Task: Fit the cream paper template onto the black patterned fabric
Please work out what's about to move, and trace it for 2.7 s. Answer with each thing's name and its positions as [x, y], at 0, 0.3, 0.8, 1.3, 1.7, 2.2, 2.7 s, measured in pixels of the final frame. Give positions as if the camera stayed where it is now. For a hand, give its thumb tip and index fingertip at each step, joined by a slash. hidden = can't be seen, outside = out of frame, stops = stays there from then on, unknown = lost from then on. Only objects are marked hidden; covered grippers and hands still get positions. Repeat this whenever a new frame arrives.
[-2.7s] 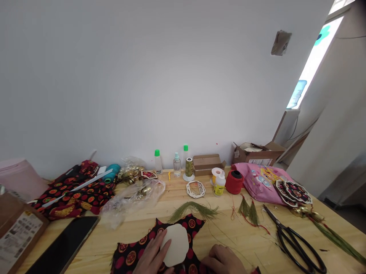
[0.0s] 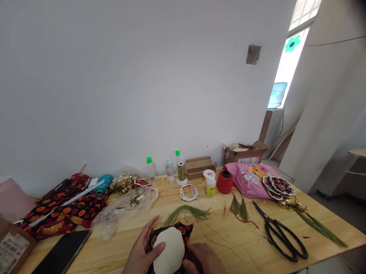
cream paper template: [169, 250] [168, 250] [167, 251] [164, 255] [164, 252] [131, 264] hidden
black patterned fabric piece: [174, 251] [173, 255] [167, 256] [163, 262] [161, 262] [186, 256] [150, 249]
left hand: [165, 238]/[157, 217] [165, 238]/[158, 215] [164, 231]/[166, 219] [168, 253]/[162, 245] [169, 250]/[162, 252] [136, 256]/[143, 252] unknown
right hand: [184, 265]/[183, 242] [182, 251]/[185, 222] [181, 243]/[185, 214] [178, 244]/[181, 213] [176, 251]/[182, 213] [205, 237]/[195, 228] [130, 236]/[129, 212]

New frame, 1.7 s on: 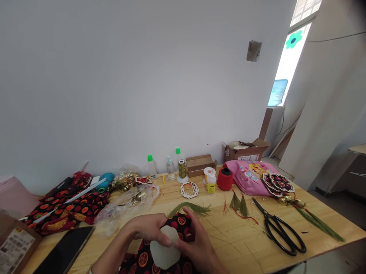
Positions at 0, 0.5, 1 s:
cream paper template: [165, 247] [134, 257] hidden
black patterned fabric piece: [163, 256] [187, 249] [151, 244]
left hand: [170, 244]/[164, 246] [138, 250]/[145, 246] unknown
right hand: [177, 245]/[183, 209] [206, 231]/[196, 223] [133, 230]/[131, 208]

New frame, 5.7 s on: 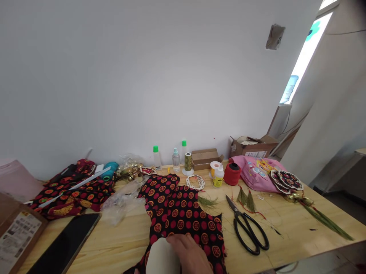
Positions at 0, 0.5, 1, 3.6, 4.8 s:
cream paper template: [163, 259] [199, 237] [229, 220] [214, 232] [228, 244]
black patterned fabric piece: hidden hidden [185, 225] [173, 215] [173, 215]
right hand: outside/[167, 238] [201, 259]/[198, 222] [227, 229]/[228, 210] [232, 253]/[220, 215] [235, 251]/[227, 229]

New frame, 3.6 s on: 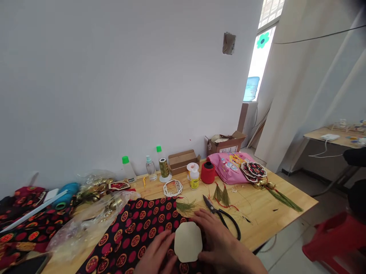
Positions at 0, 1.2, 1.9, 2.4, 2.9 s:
cream paper template: [188, 241] [202, 249] [200, 262] [202, 238] [188, 244]
right hand: [205, 258]/[193, 221] [209, 255]/[201, 233] [210, 268]/[198, 254] [210, 263]/[202, 223] [191, 271]/[186, 225]

